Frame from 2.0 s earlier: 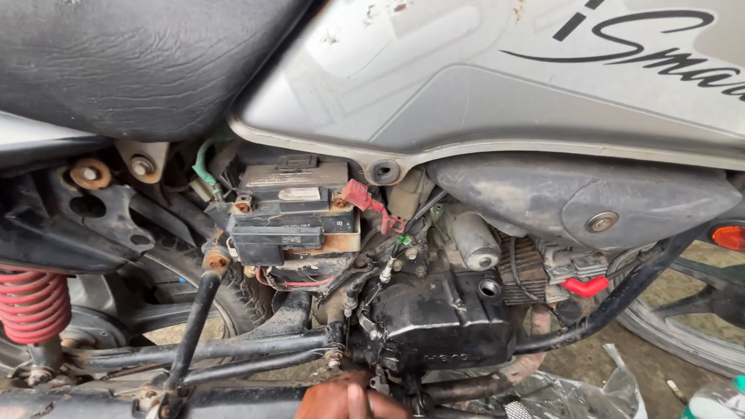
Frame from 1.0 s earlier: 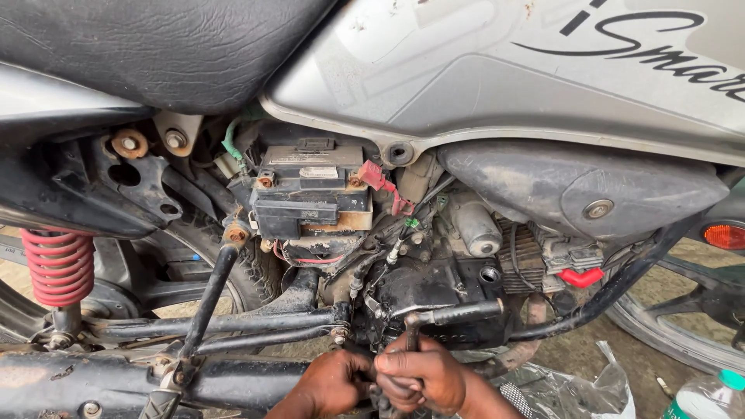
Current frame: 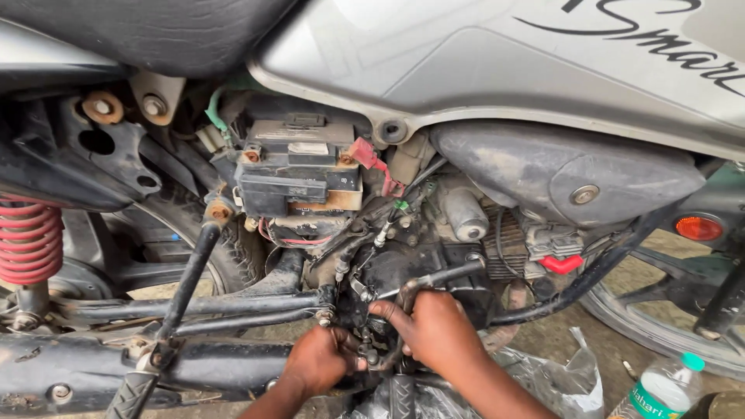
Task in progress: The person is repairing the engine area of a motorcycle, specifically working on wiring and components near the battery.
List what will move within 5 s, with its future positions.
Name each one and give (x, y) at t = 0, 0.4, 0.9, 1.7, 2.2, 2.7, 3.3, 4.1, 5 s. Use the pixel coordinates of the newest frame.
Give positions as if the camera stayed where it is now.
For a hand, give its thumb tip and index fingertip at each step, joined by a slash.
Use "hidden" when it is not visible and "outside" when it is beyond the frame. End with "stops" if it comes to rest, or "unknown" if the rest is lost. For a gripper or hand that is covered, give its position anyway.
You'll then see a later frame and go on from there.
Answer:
metal kick-start lever: (406, 300) (418, 308) (427, 307) (418, 303) (420, 304) (420, 303) (420, 303) (420, 303) (395, 355)
left hand: (365, 369)/(359, 358) (362, 361)/(358, 352) (358, 353)/(352, 350) (352, 345)/(352, 335) (343, 353)/(334, 347) (339, 343)/(330, 342) (349, 352)/(335, 338) (358, 350)/(341, 339) (341, 360)/(333, 338)
right hand: (375, 311)/(406, 332) (386, 309)/(407, 329) (393, 308)/(415, 329) (403, 321)/(411, 321) (405, 327)/(424, 316) (404, 328)/(413, 323) (497, 411)/(486, 400) outside (408, 374)/(415, 369)

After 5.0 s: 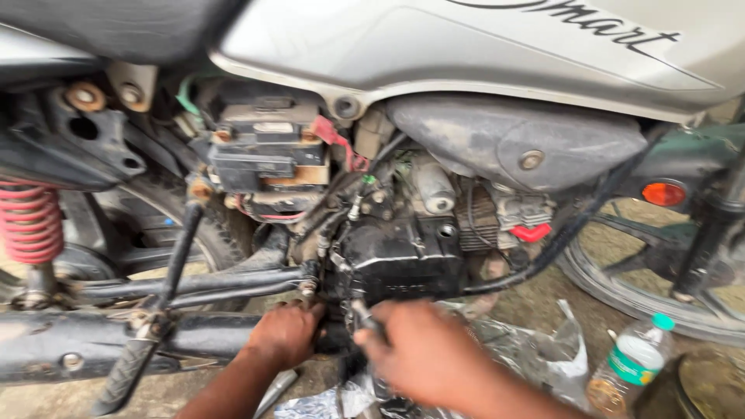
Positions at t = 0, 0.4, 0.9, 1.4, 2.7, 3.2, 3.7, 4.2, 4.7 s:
metal kick-start lever: (368, 322) (276, 327) (258, 341) (341, 336) (408, 281) stops
left hand: (321, 330)/(314, 312) (237, 381)/(256, 336) (227, 365)/(232, 321) (250, 360)/(239, 333) (346, 328)/(333, 317) (345, 323)/(335, 316) (342, 326)/(338, 312) (405, 355)/(410, 337) (426, 356)/(434, 353)
right hand: (367, 330)/(378, 329) (229, 350)/(271, 331) (219, 373)/(261, 339) (334, 354)/(333, 354) (419, 361)/(412, 360) (364, 336)/(379, 334) (384, 332)/(385, 331) (556, 355)/(553, 336) (555, 364)/(554, 351)

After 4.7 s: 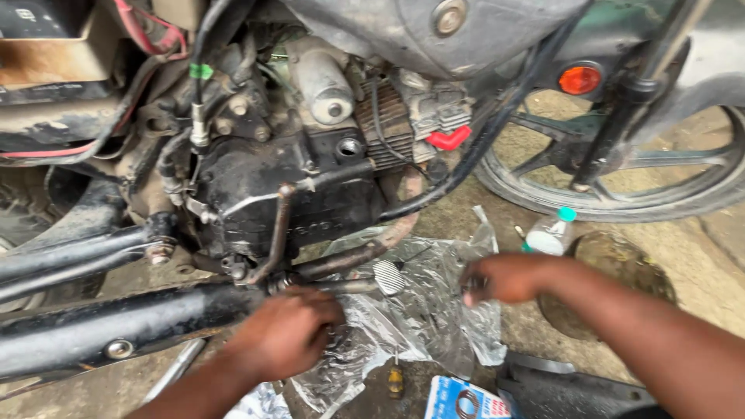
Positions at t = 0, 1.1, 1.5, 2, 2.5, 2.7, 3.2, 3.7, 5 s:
small silver bolt: hidden hidden hidden (203, 337) (215, 341) (217, 343) (204, 333) (216, 321) (202, 311)
left hand: (318, 332)/(330, 324) (315, 343)/(329, 339) (238, 369)/(255, 347) (143, 368)/(165, 343) (214, 357)/(222, 349) (221, 363)/(228, 365) (200, 373)/(192, 361) (225, 339)/(223, 311) (190, 302)/(206, 290)

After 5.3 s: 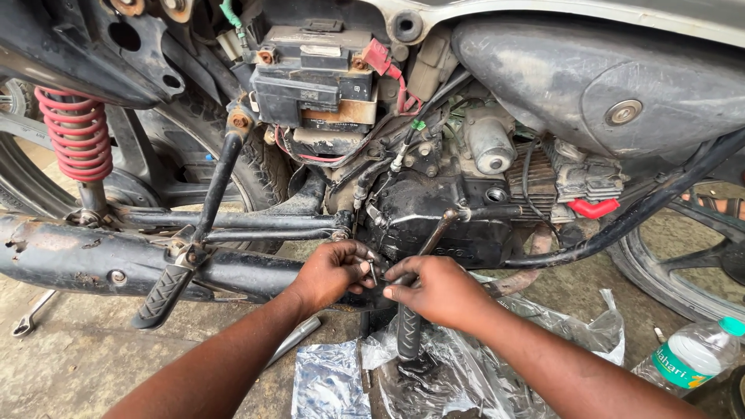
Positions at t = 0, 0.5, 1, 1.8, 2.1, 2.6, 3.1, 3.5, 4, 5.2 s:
left hand: (366, 265)/(373, 261) (373, 272)/(380, 265) (376, 278)/(381, 270) (368, 270)/(374, 263) (365, 247)/(363, 235) (365, 254)/(363, 245) (379, 254)/(366, 249) (376, 257)/(366, 249) (382, 257)/(362, 250) (361, 259)/(354, 262)
right hand: (389, 296)/(393, 282) (382, 291)/(390, 277) (382, 285)/(392, 282) (410, 304)/(424, 300) (409, 346)/(429, 336) (405, 347)/(435, 341) (407, 348)/(431, 339) (406, 349)/(432, 341) (405, 346)/(429, 337) (399, 292)/(401, 287)

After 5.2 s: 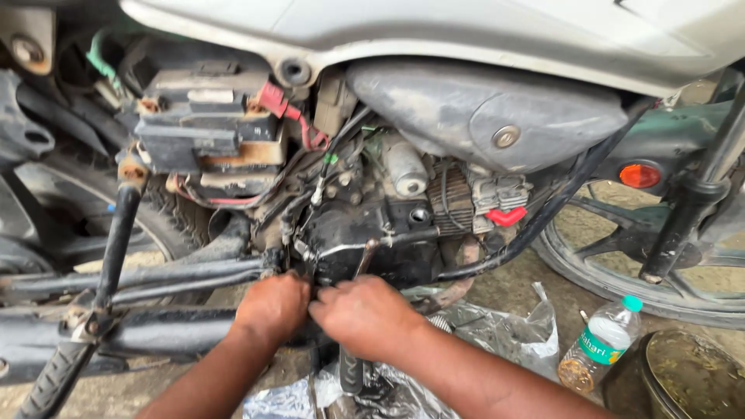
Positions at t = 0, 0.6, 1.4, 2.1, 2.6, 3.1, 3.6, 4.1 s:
metal kick-start lever: (365, 260) (358, 274) (312, 292) (339, 291) (334, 294) (351, 273) stops
left hand: (300, 296)/(294, 300) (315, 292)/(292, 300) (302, 319)/(298, 310) (311, 298)/(301, 299) (309, 300)/(297, 299) (301, 303)/(302, 289) (315, 298)/(304, 290) (314, 300)/(302, 296)
right hand: (334, 329)/(337, 323) (351, 262)/(369, 253) (298, 308)/(292, 299) (341, 289)/(328, 262) (328, 298)/(327, 285) (364, 264)/(352, 249) (375, 257)/(348, 254) (369, 258)/(348, 252)

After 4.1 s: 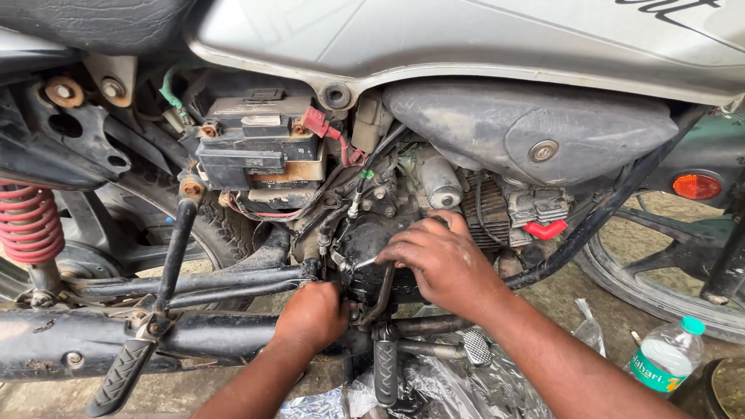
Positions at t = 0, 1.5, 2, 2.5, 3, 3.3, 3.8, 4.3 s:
metal kick-start lever: (388, 280) (399, 270) stops
left hand: (350, 304)/(339, 299) (341, 301)/(328, 299) (334, 306)/(330, 301) (338, 308)/(328, 312) (340, 307)/(328, 311) (341, 308)/(330, 310) (348, 304)/(330, 313) (346, 303)/(327, 309)
right hand: (406, 264)/(387, 258) (365, 316)/(372, 313) (379, 331)/(373, 325) (366, 322)/(364, 316) (364, 317)/(357, 304) (371, 327)/(362, 319) (377, 335)/(366, 320) (376, 344)/(361, 331)

